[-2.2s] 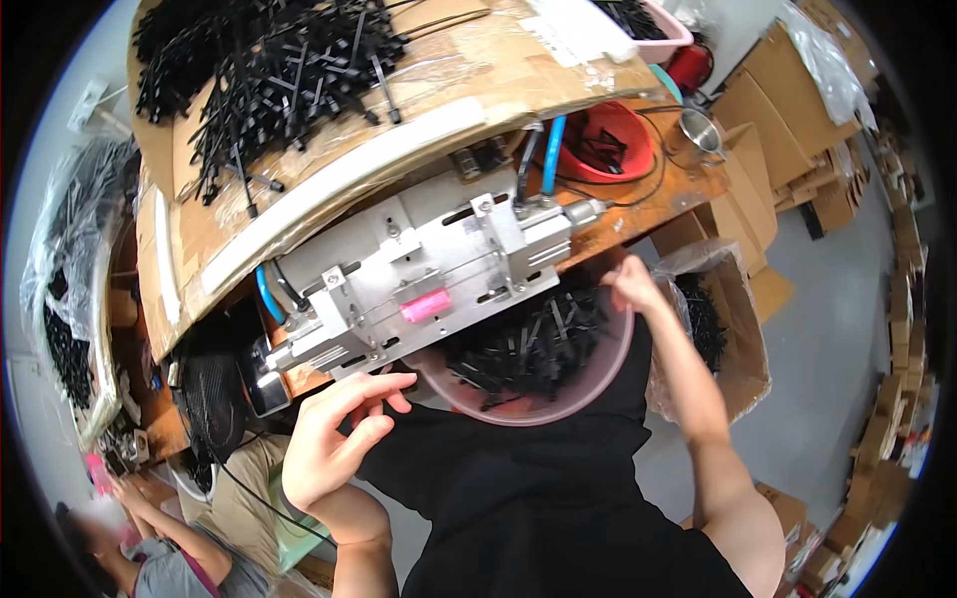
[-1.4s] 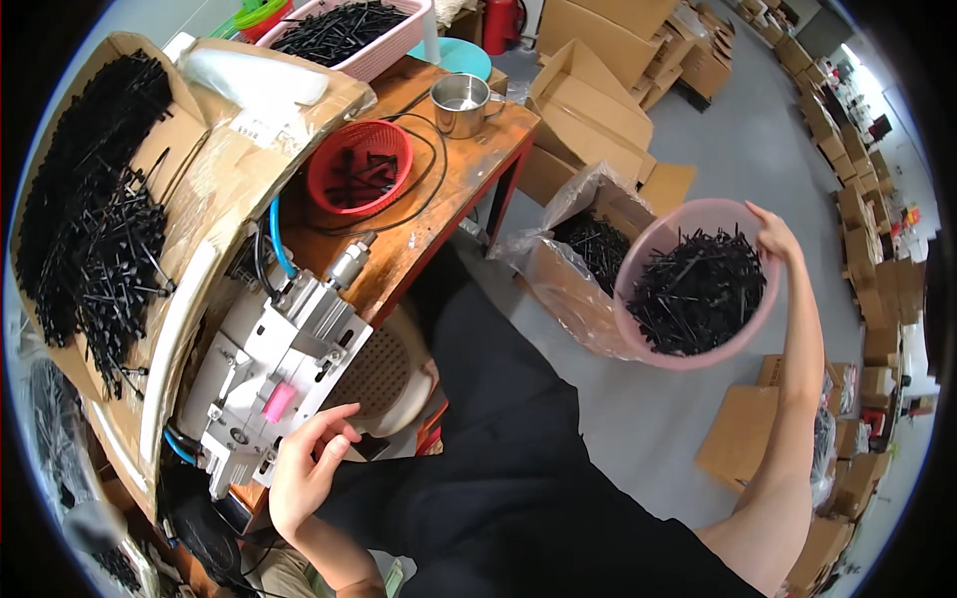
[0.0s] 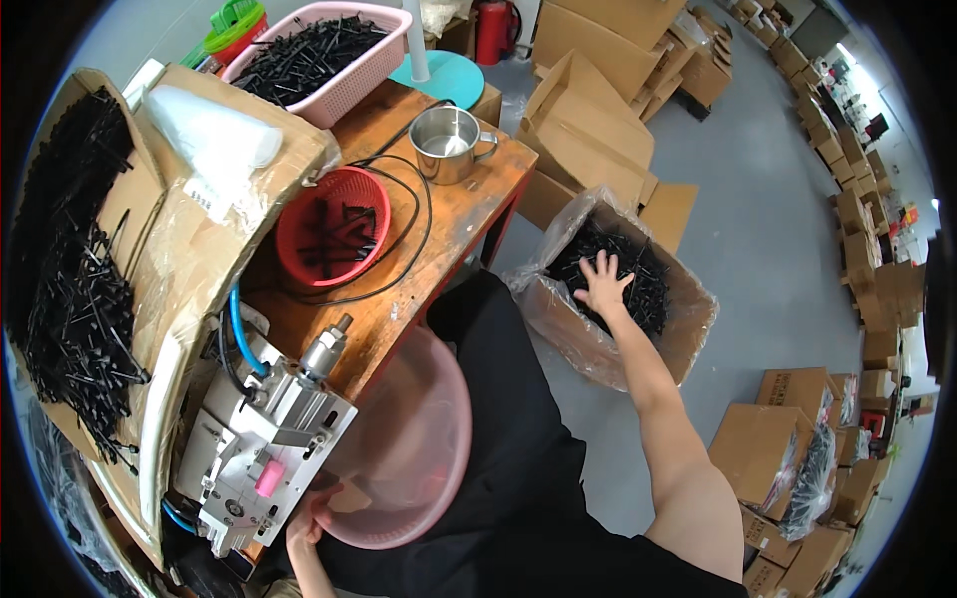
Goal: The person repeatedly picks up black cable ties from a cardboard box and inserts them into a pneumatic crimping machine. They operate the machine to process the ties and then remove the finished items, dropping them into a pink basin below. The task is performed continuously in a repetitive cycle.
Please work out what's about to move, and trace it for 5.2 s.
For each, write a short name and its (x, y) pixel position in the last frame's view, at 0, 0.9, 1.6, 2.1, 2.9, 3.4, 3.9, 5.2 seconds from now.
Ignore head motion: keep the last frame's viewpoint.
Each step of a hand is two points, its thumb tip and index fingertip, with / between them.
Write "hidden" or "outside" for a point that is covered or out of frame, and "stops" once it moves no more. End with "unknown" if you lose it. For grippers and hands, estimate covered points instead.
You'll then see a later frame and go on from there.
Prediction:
translucent pink basin: (381, 438) (374, 451) (365, 466) (357, 479) stops
batch of black cable ties: (613, 281) (546, 359) stops
black cable tie: hidden hidden hidden hidden hidden (52, 396) hidden (268, 451)
black cable tie: hidden hidden hidden hidden hidden (63, 243) (342, 486) hidden
black cable tie: hidden hidden hidden hidden hidden hidden (127, 347) (228, 435)
right hand: (579, 292)/(586, 264) (433, 201)/(421, 195) (138, 536)/(115, 525) unknown

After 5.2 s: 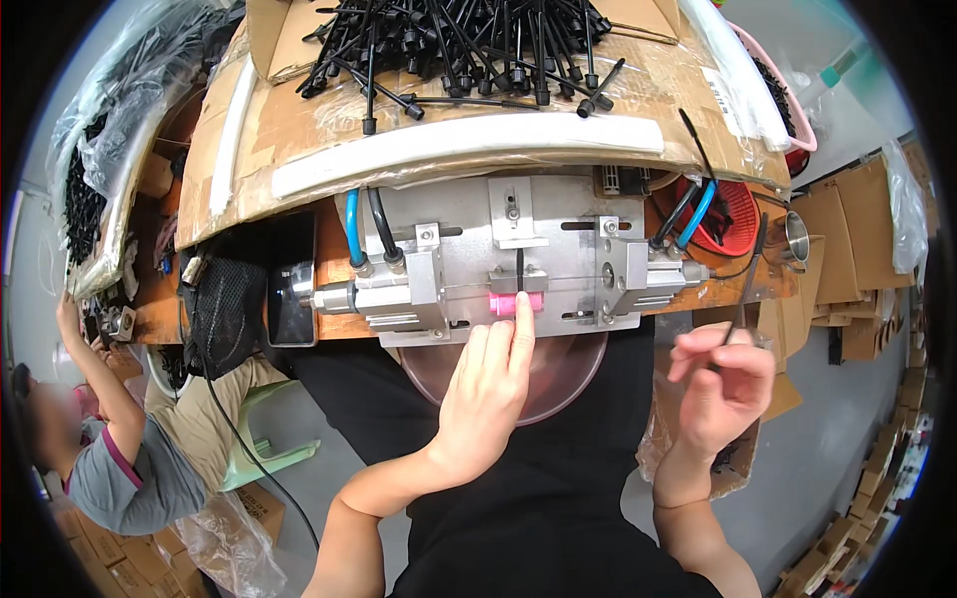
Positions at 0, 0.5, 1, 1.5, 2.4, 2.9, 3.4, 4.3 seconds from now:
black cable tie: (748, 284) (519, 301) (516, 301) (516, 301) hidden hidden hidden hidden
black cable tie: hidden hidden hidden hidden hidden (361, 12) (510, 276) (519, 328)
black cable tie: hidden hidden hidden hidden (580, 5) outside (735, 76) (529, 308)
black cable tie: hidden hidden hidden hidden (471, 88) (471, 88) (471, 88) (385, 110)
left hand: (498, 368)/(523, 295) (461, 375)/(436, 294) (432, 380)/(411, 303) (378, 322)/(372, 267) (430, 40)/(432, 23) outside (509, 371)/(514, 303) (329, 133)/(337, 126)
right hand: (692, 377)/(714, 345) (522, 357)/(521, 300) (616, 388)/(630, 366) (663, 339)/(665, 332) (567, 28)/(584, 43) (646, 1)/outside (775, 151)/(752, 103) (524, 368)/(531, 312)

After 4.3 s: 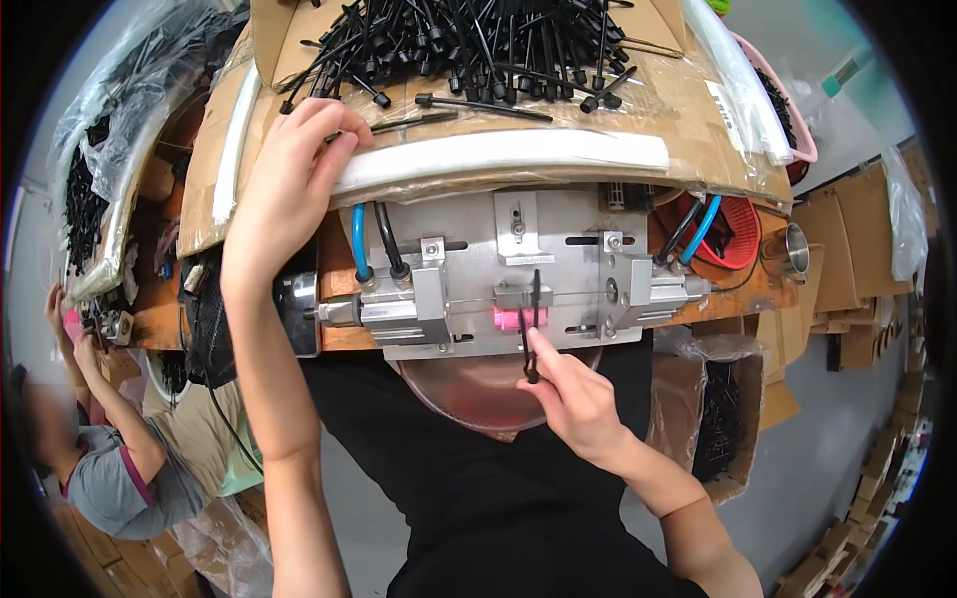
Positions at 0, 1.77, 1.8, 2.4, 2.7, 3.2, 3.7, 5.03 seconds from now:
black cable tie: hidden (499, 272) (508, 286) (531, 315) hidden hidden hidden hidden
black cable tie: hidden (561, 87) (561, 87) (585, 361) (528, 314) (525, 316) (525, 316) hidden
black cable tie: (363, 85) (363, 85) (363, 85) (363, 85) (389, 97) (434, 119) (473, 280) hidden
black cable tie: (609, 90) (609, 90) (609, 90) (609, 90) (609, 90) (609, 90) (738, 51) (523, 325)
left hand: (343, 144)/(351, 136) (470, 354)/(495, 280) (493, 382)/(508, 313) (468, 251)/(492, 186) (407, 110)/(403, 84) (430, 165)/(412, 145) (483, 361)/(481, 296) (484, 154)/(499, 101)
right hand: (529, 379)/(537, 326) (604, 181)/(602, 147) (615, 109)/(614, 90) (580, 372)/(594, 330) (515, 371)/(524, 321) (647, 110)/(635, 85) (770, 109)/(745, 81) (576, 250)/(555, 206)

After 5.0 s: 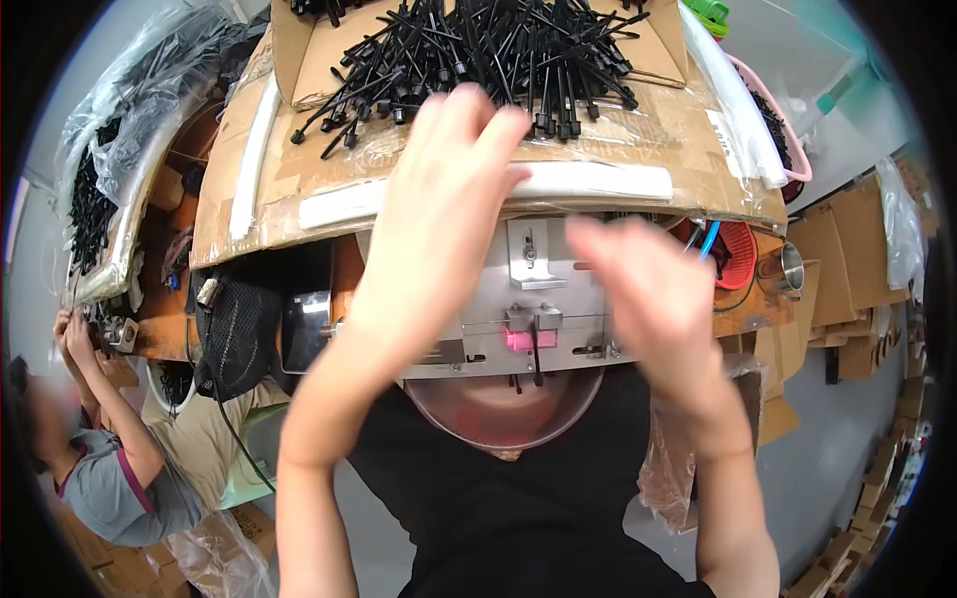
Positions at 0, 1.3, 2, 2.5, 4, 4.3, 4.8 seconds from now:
black cable tie: hidden (535, 311) (541, 344) hidden hidden hidden hidden
black cable tie: hidden hidden (566, 343) (537, 340) hidden hidden hidden
black cable tie: hidden (601, 151) (601, 151) (601, 151) (536, 341) (538, 341) hidden
black cable tie: hidden hidden hidden hidden (477, 109) (485, 113) (510, 308)
black cable tie: hidden hidden hidden hidden (612, 114) (612, 114) (676, 137)
left hand: (498, 182)/(515, 129) (520, 398)/(534, 340) (506, 188)/(511, 160) (521, 163)/(509, 143) (410, 134)/(416, 111) (418, 153)/(417, 131) (488, 383)/(508, 317)
right hand: (586, 276)/(567, 234) (633, 5)/outside (555, 399)/(567, 351) (557, 375)/(556, 331) (530, 396)/(538, 345) (551, 379)/(554, 334) (675, 106)/(663, 82)

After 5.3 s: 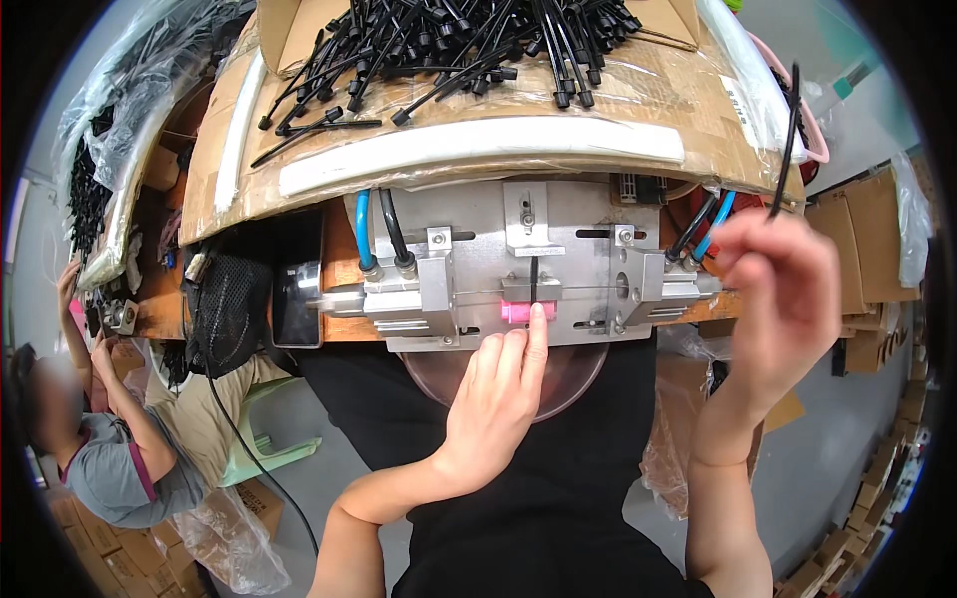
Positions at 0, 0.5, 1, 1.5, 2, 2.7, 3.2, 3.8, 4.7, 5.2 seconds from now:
black cable tie: (787, 142) (531, 308) hidden hidden hidden hidden hidden hidden hidden hidden
black cable tie: (444, 87) (448, 79) (538, 284) (536, 330) hidden hidden hidden hidden hidden hidden
black cable tie: hidden (571, 63) (581, 57) (591, 344) (533, 308) (522, 313) hidden hidden hidden hidden
black cable tie: hidden (553, 64) (553, 64) (553, 64) (565, 78) outside (535, 285) (532, 280) hidden hidden
black cable tie: hidden hidden hidden hidden hidden (591, 20) (619, 133) (628, 315) (534, 338) hidden
black cable tie: hidden hidden hidden hidden hidden hidden hidden hidden (505, 109) (522, 205)
left hand: (513, 373)/(536, 307) (389, 136)/(403, 117) (534, 376)/(542, 308) (563, 207)/(580, 141) (581, 113)/(575, 89) outside (520, 375)/(539, 311) (517, 336)/(545, 270) (526, 123)/(490, 95) (380, 118)/(379, 98)
right hand: (723, 258)/(747, 221) (519, 368)/(530, 311) (598, 88)/(600, 64) (582, 358)/(595, 322) (527, 368)/(531, 315) (601, 33)/(593, 22) (770, 1)/outside (616, 338)/(631, 293) (563, 83)/(585, 71) (637, 21)/(635, 15)

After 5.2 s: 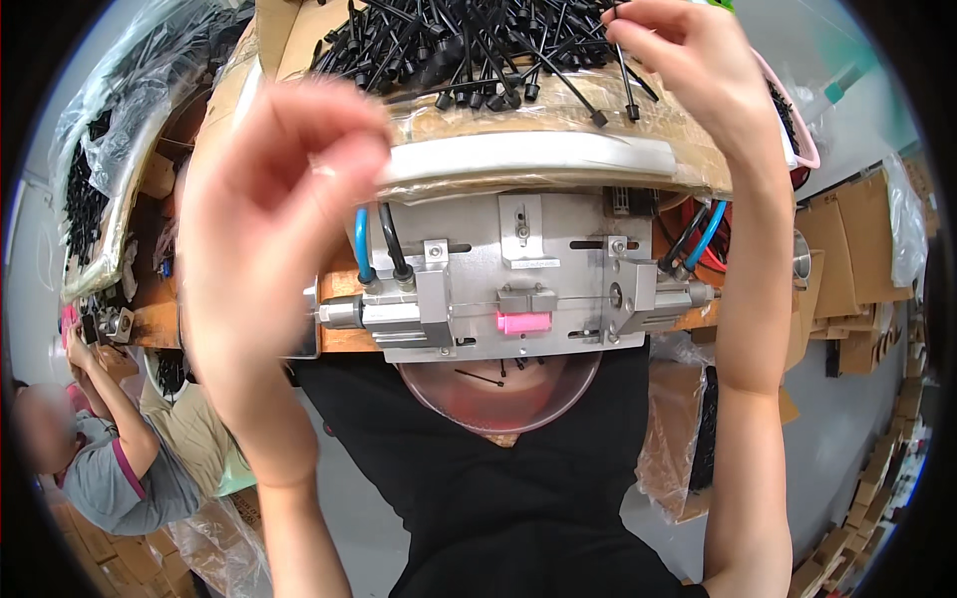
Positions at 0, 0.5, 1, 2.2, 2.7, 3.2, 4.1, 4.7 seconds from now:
black cable tie: (508, 218) (521, 297) (518, 294) hidden hidden hidden hidden hidden
black cable tie: (610, 16) (737, 58) (738, 196) hidden hidden hidden hidden hidden
black cable tie: hidden hidden hidden (488, 90) (386, 213) (525, 293) hidden hidden
black cable tie: hidden hidden hidden (636, 64) (714, 30) (775, 138) (521, 331) hidden
black cable tie: hidden hidden hidden hidden hidden hidden (423, 228) (525, 294)
black cable tie: hidden hidden hidden (619, 77) (619, 77) (619, 77) (619, 77) (724, 155)
left hand: (365, 139)/(363, 117) (520, 382)/(525, 329) (512, 379)/(523, 316) (457, 89)/(473, 67) (440, 310)/(430, 280) (517, 381)/(529, 319) (459, 342)/(457, 297) (513, 370)/(527, 303)
right hand: (622, 29)/(620, 23) (776, 114)/(747, 76) (686, 292)/(712, 250) (639, 78)/(650, 71) (732, 60)/(713, 39) (775, 218)/(771, 179) (597, 222)/(624, 172) (700, 262)/(718, 232)

